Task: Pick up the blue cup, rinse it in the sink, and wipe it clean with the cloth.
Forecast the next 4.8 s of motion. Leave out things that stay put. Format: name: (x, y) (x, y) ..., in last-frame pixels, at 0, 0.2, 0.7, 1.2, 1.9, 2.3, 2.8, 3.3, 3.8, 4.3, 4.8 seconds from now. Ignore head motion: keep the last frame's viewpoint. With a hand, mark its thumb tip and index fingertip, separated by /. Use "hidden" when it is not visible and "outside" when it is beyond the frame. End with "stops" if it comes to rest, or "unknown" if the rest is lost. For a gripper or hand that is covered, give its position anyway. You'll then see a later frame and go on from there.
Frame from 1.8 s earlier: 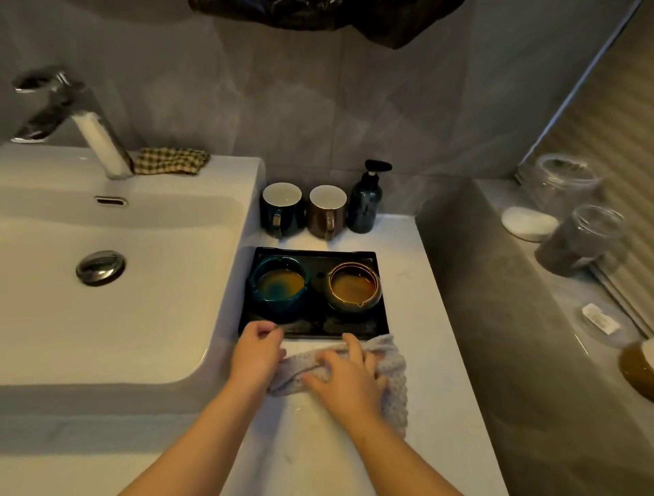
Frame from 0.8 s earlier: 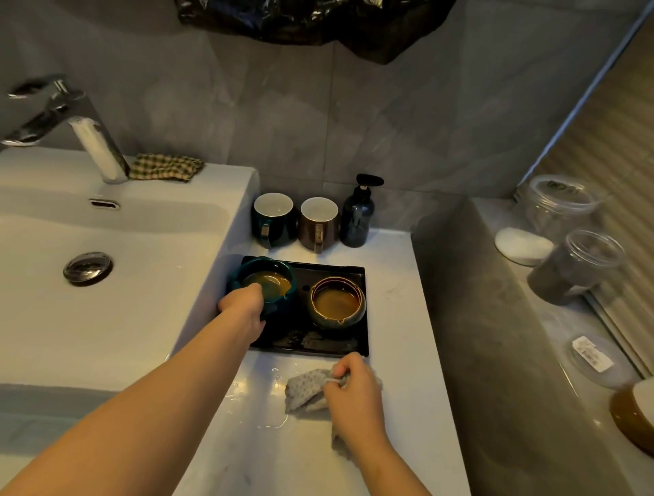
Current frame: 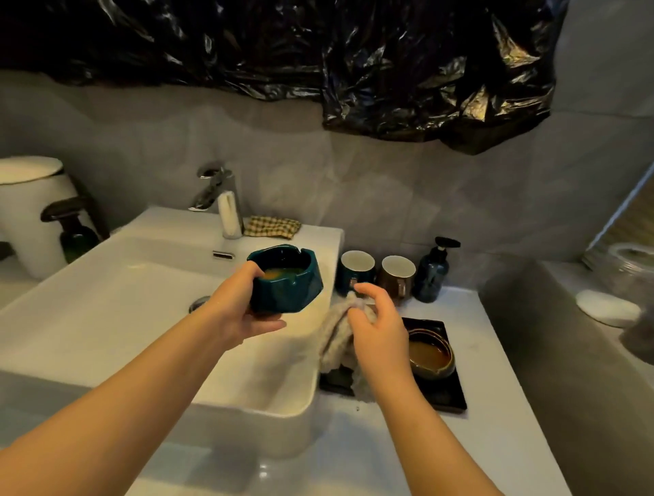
blue faceted cup: (285, 278) (229, 278) (190, 276) (191, 275) (194, 290) (197, 286) (187, 272) (206, 277) (195, 289) (210, 274) (204, 289)
grey cloth: (344, 337) (284, 317) (235, 267) (208, 211) (243, 283) (247, 291) (261, 289) (264, 284) (263, 288) (259, 290) (259, 291)
left hand: (268, 280)/(269, 277) (214, 273)/(219, 273) (180, 268)/(186, 271) (184, 267)/(184, 269) (185, 279)/(199, 285) (188, 296)/(198, 283) (194, 289)/(180, 253) (211, 294)/(205, 259) (188, 281)/(199, 289) (205, 271)/(205, 253) (196, 282)/(209, 286)
right hand: (356, 301)/(349, 279) (306, 289)/(289, 270) (247, 222)/(243, 236) (206, 169)/(205, 182) (264, 239)/(255, 250) (270, 253)/(256, 264) (290, 254)/(275, 261) (296, 253)/(278, 258) (287, 257)/(278, 261) (274, 263)/(277, 260) (277, 264)/(279, 262)

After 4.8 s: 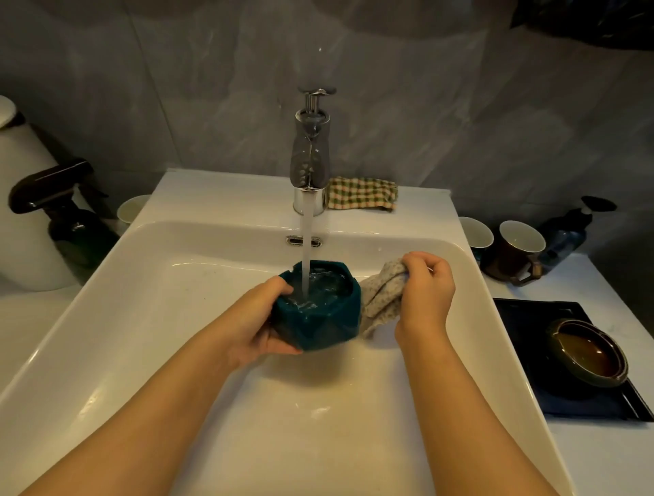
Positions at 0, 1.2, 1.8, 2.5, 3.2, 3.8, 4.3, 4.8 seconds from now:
blue faceted cup: (317, 306) (320, 283) (296, 278) (298, 286) (301, 309) (301, 301) (290, 295) (303, 313)
grey cloth: (382, 297) (390, 287) (397, 284) (319, 284) (298, 260) (323, 266) (322, 278) (318, 280)
left hand: (294, 293)/(310, 294) (314, 284)/(299, 243) (288, 282)/(317, 292) (286, 274)/(282, 251) (296, 280)/(296, 260) (297, 280)/(289, 257) (281, 275)/(266, 252) (295, 286)/(285, 264)
right hand: (406, 256)/(407, 252) (414, 253)/(416, 249) (423, 249)/(423, 246) (318, 263)/(317, 270) (310, 264)/(307, 241) (304, 277)/(322, 253) (295, 300)/(312, 271) (316, 289)/(315, 274)

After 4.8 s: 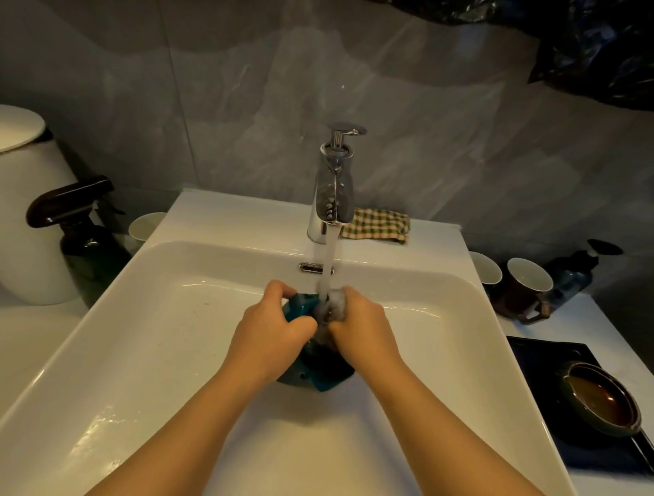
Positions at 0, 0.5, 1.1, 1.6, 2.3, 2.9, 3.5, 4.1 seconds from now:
blue faceted cup: (316, 345) (311, 329) (314, 330) (320, 315) (322, 331) (311, 312) (323, 295) (322, 303)
grey cloth: (331, 310) (337, 328) (335, 330) (338, 337) (349, 308) (331, 329) (336, 323) (336, 333)
left hand: (309, 316)/(300, 293) (305, 310)/(293, 284) (309, 309)/(299, 279) (314, 304)/(303, 270) (318, 321)/(317, 289) (302, 300)/(298, 279) (311, 283)/(301, 260) (308, 294)/(299, 270)
right hand: (328, 319)/(327, 303) (330, 334)/(323, 323) (326, 335)/(321, 328) (323, 340)/(320, 332) (349, 318)/(336, 301) (313, 336)/(314, 330) (315, 322)/(315, 312) (311, 334)/(312, 322)

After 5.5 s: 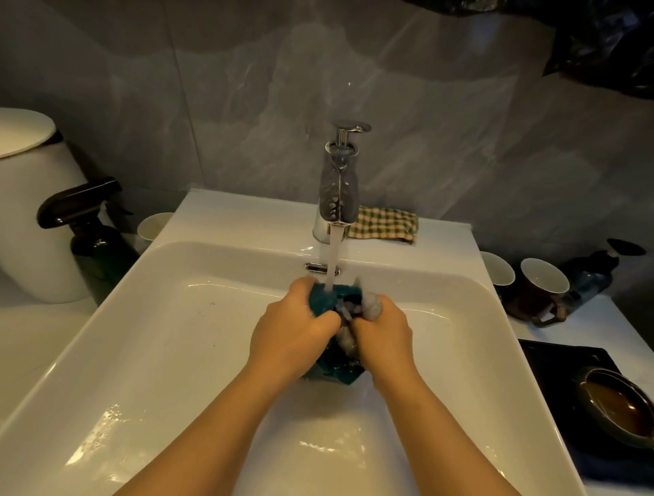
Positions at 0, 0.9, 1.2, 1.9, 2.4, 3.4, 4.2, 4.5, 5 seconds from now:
blue faceted cup: (335, 335) (325, 320) (331, 369) (340, 336) (317, 311) (329, 319) (330, 323) (335, 338) (341, 343)
grey cloth: (358, 317) (343, 325) (333, 319) (362, 301) (342, 316) (351, 317) (355, 317) (356, 310) (359, 311)
left hand: (332, 310)/(323, 274) (318, 305)/(310, 273) (340, 325)/(335, 303) (342, 322)/(331, 284) (319, 302)/(293, 272) (327, 310)/(327, 269) (327, 315)/(335, 272) (333, 314)/(339, 279) (341, 322)/(330, 300)
right hand: (353, 311)/(345, 310) (334, 329)/(329, 326) (333, 312)/(325, 304) (363, 302)/(355, 287) (334, 336)/(334, 313) (350, 320)/(345, 316) (349, 319)/(345, 314) (354, 310)/(346, 303) (365, 324)/(352, 294)

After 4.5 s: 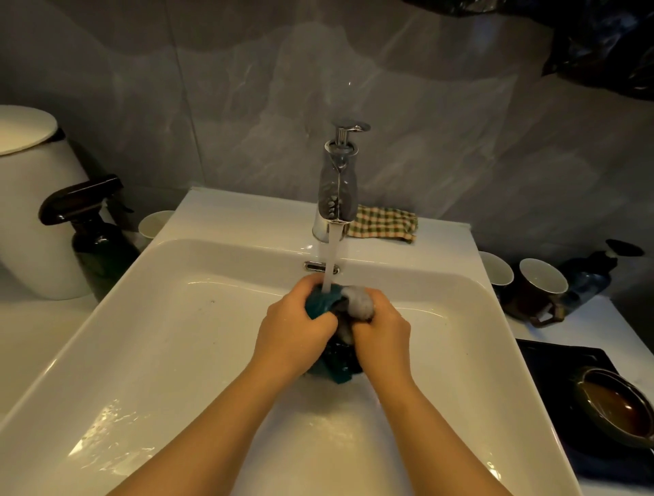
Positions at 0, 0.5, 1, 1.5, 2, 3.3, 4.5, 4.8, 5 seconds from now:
blue faceted cup: (333, 335) (339, 340) (325, 320) (320, 296) (319, 316) (324, 306) (308, 317) (315, 325) (314, 326)
grey cloth: (355, 308) (358, 309) (352, 313) (337, 325) (344, 313) (334, 306) (322, 328) (335, 313) (335, 347)
left hand: (331, 312)/(337, 277) (340, 320)/(328, 298) (324, 306)/(314, 280) (316, 296)/(301, 270) (311, 299)/(313, 268) (317, 281)/(318, 280) (303, 279)/(334, 297) (317, 283)/(344, 307) (314, 286)/(340, 308)
right hand: (353, 308)/(345, 301) (363, 322)/(351, 292) (345, 313)/(344, 304) (319, 315)/(316, 301) (318, 329)/(317, 302) (284, 361)/(310, 341) (316, 323)/(296, 311) (325, 308)/(320, 297) (323, 334)/(311, 335)

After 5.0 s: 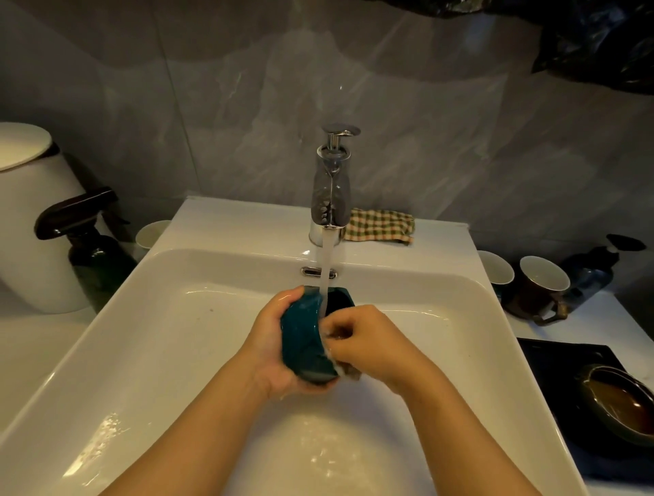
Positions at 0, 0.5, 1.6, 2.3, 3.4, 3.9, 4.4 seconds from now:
blue faceted cup: (312, 332) (312, 328) (308, 331) (312, 310) (301, 325) (297, 350) (311, 340)
grey cloth: (333, 353) (332, 351) (333, 336) (344, 287) (313, 308) (306, 289) (328, 333)
left hand: (311, 292)/(338, 313) (308, 287)/(337, 305) (313, 286)/(345, 308) (291, 268)/(332, 272) (282, 267)/(320, 284) (294, 273)/(320, 288) (311, 276)/(329, 290)
right hand: (322, 341)/(309, 342) (320, 335)/(305, 338) (319, 316)/(316, 294) (320, 273)/(321, 271) (318, 291)/(310, 291) (294, 284)/(293, 243) (328, 277)/(311, 280)

